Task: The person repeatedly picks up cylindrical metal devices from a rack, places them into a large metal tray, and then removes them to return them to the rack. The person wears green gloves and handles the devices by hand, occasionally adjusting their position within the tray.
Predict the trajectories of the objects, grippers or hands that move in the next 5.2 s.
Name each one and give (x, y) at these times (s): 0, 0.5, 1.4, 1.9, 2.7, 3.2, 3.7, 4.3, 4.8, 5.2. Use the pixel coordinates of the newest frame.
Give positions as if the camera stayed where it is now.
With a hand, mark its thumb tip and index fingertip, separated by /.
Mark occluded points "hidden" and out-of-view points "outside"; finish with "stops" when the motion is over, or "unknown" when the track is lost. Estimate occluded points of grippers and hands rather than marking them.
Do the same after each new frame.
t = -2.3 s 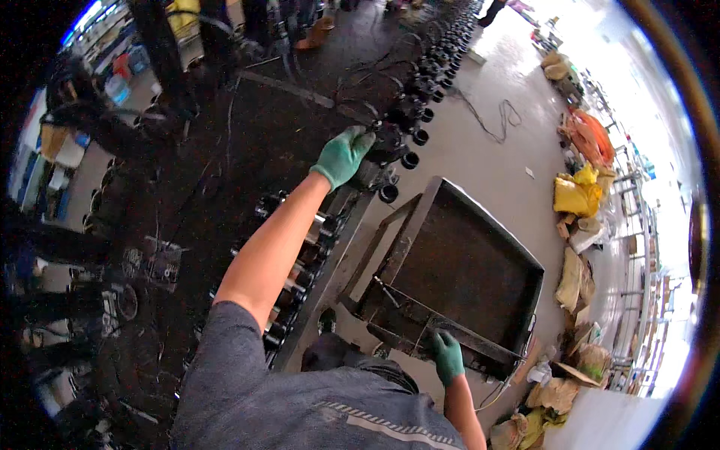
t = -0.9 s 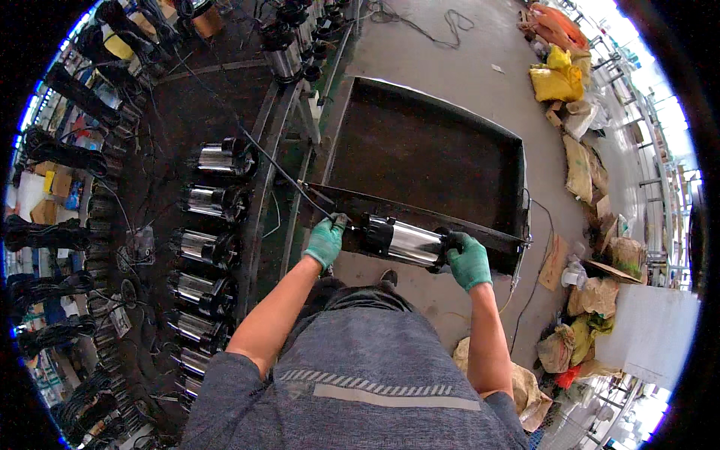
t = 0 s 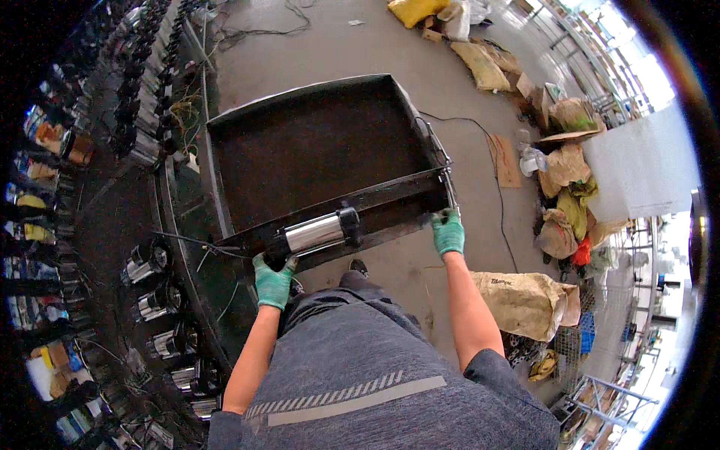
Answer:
brass-tipped metal tube fitting: hidden (439, 216) (370, 222) (369, 224) (372, 225) (376, 219) (375, 223) stops
right hand: (435, 215)/(443, 211) (444, 199)/(442, 199) (370, 215)/(367, 221) (369, 215)/(373, 216) (380, 202)/(373, 214) (375, 202)/(379, 215) (379, 214)/(378, 221) (376, 207)/(372, 212) (378, 210)/(373, 211) (375, 218)/(376, 216)

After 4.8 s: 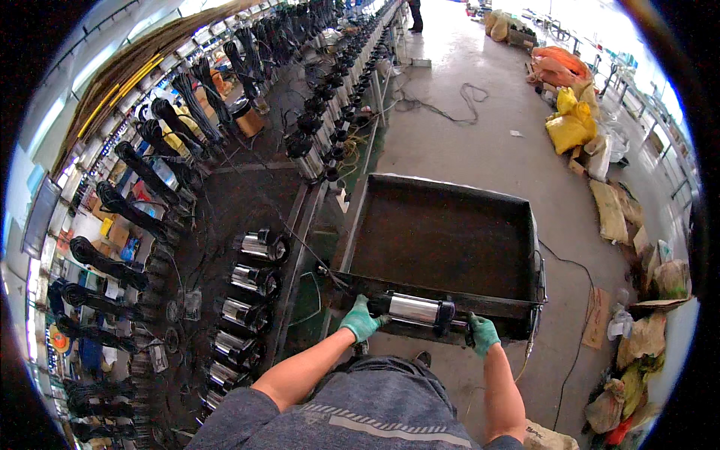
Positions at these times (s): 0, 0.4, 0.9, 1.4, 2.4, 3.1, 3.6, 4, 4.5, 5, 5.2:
metal air nozzle with yellow hose: (534, 324) (534, 324) (534, 324) (535, 331) (479, 354) (475, 357) (538, 316) (531, 332) (526, 327) stops
steel tube fitting: (336, 280) (336, 280) (336, 280) (336, 280) (336, 280) (336, 280) (336, 280) (336, 280) (336, 280) (329, 281) (320, 288)
left hand: (388, 319)/(369, 301) (386, 318)/(370, 299) (377, 315)/(365, 296) (377, 315)/(366, 294) (381, 311)/(360, 292) (381, 311)/(360, 293) (384, 313)/(366, 296) (388, 316)/(364, 298) (324, 276)/(324, 274) (332, 278)/(331, 278) (313, 289)/(313, 288)
right hand: (470, 317)/(465, 317) (464, 322)/(465, 322) (461, 311)/(457, 321) (526, 339)/(536, 342) (480, 316)/(474, 319) (477, 318)/(473, 320) (540, 320)/(542, 321) (536, 298)/(543, 299) (435, 294)/(442, 294) stops

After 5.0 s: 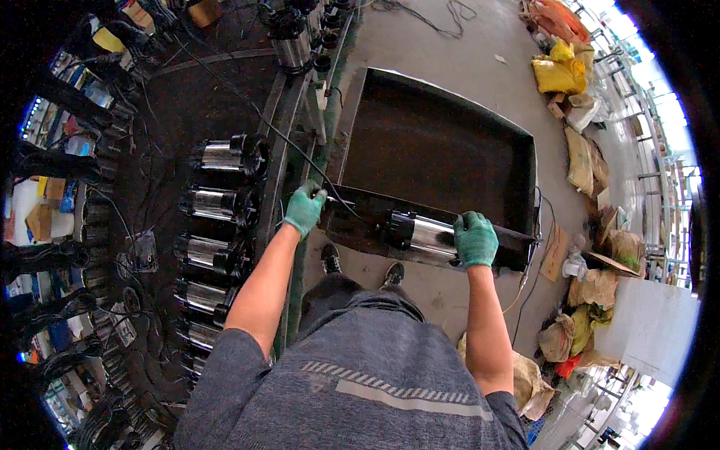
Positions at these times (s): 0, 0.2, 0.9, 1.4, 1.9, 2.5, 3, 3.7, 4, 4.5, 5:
steel tube fitting: (325, 197) (322, 210) (366, 215) (363, 219) (365, 219) (364, 219) (364, 220) (371, 222) (365, 222) stops
left hand: (325, 191)/(322, 191) (308, 209)/(305, 207) (348, 207)/(352, 210) (346, 206)/(348, 215) (350, 204)/(353, 213) (352, 223)/(356, 209) (351, 225)/(353, 217) (355, 205)/(362, 216) (354, 214)/(355, 207) (354, 220)/(353, 214) (356, 230)/(356, 225)

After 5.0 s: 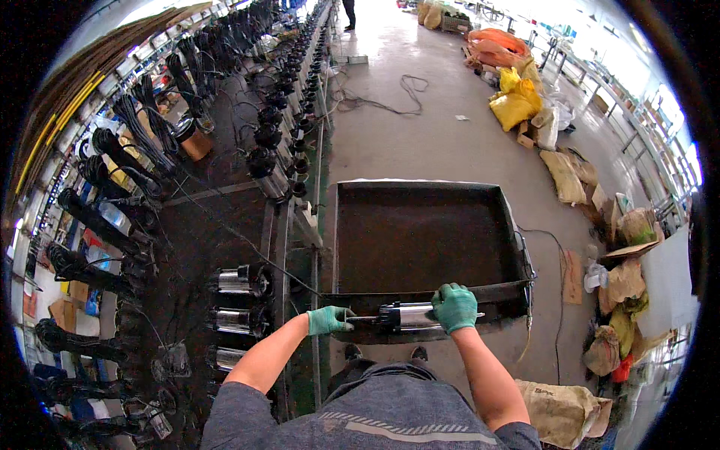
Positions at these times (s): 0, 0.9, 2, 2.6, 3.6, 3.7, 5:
steel cylindrical pump motor with black ends and cable: (416, 316) (416, 317) (413, 317) (410, 316) (396, 311) (396, 311) (413, 318)
metal air nozzle with yellow hose: (530, 306) (530, 306) (530, 306) (530, 306) (524, 297) (525, 299) (321, 357)
left hand: (355, 327)/(357, 323) (348, 320)/(345, 307) (347, 325)/(344, 314) (347, 325)/(343, 311) (314, 336)/(303, 317) (314, 337)/(304, 319) (311, 312)/(317, 321)
right hand: (437, 294)/(444, 294) (439, 293)/(444, 295) (436, 293)/(441, 295) (434, 294)/(440, 294) (518, 303)/(523, 302) (520, 309)/(524, 308) (433, 301)/(436, 297)

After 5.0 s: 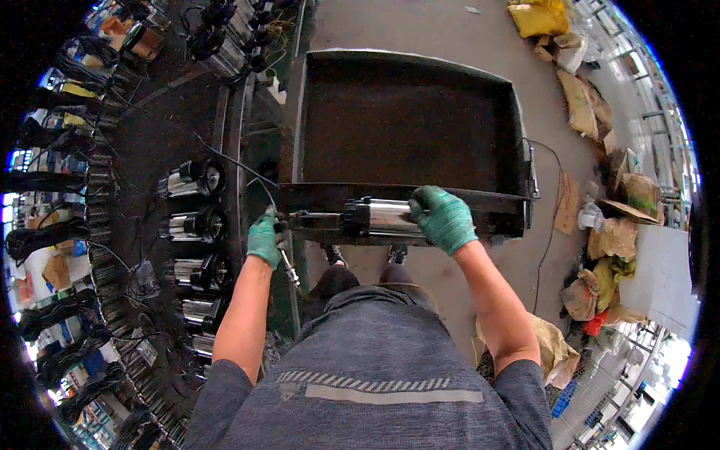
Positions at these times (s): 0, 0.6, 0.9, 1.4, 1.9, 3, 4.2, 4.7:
steel cylindrical pump motor with black ends and cable: (390, 218) (393, 214) (394, 215) (404, 214) (435, 227) (435, 227) (371, 123) (361, 112)
metal air nozzle with yellow hose: (283, 259) (271, 249) (269, 248) (272, 249) (440, 241) (529, 216) stops
left hand: (272, 205)/(279, 215) (285, 197)/(290, 205) (284, 195)/(291, 203) (276, 200)/(283, 202) (432, 190)/(439, 189) (259, 208)/(254, 195) (288, 127)/(292, 127) (278, 127)/(285, 125)
right hand: (416, 203)/(421, 198) (412, 201)/(417, 198) (407, 201)/(413, 197) (409, 203)/(413, 197) (466, 256)/(474, 238) (492, 230)/(499, 216) (433, 134)/(434, 123) (418, 129)/(422, 116)

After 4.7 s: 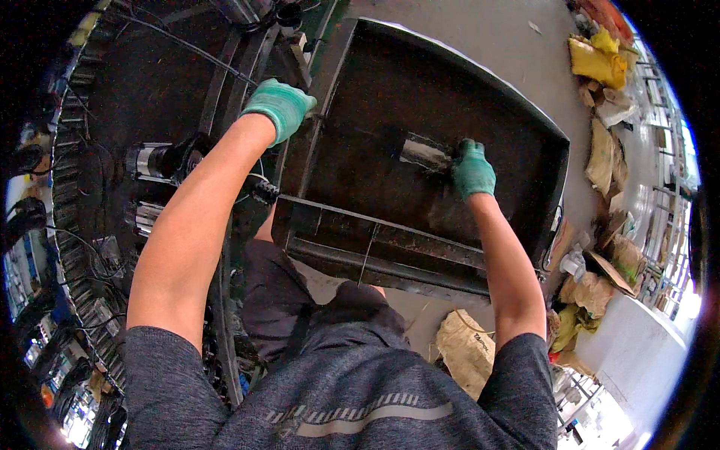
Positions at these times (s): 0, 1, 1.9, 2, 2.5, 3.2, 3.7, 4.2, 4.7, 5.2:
steel cylindrical pump motor with black ends and cable: (426, 153) (443, 155) stops
left hand: (291, 110)/(300, 107) (281, 103)/(278, 98) stops
right hand: (458, 156)/(467, 142) (497, 217)/(497, 221) stops

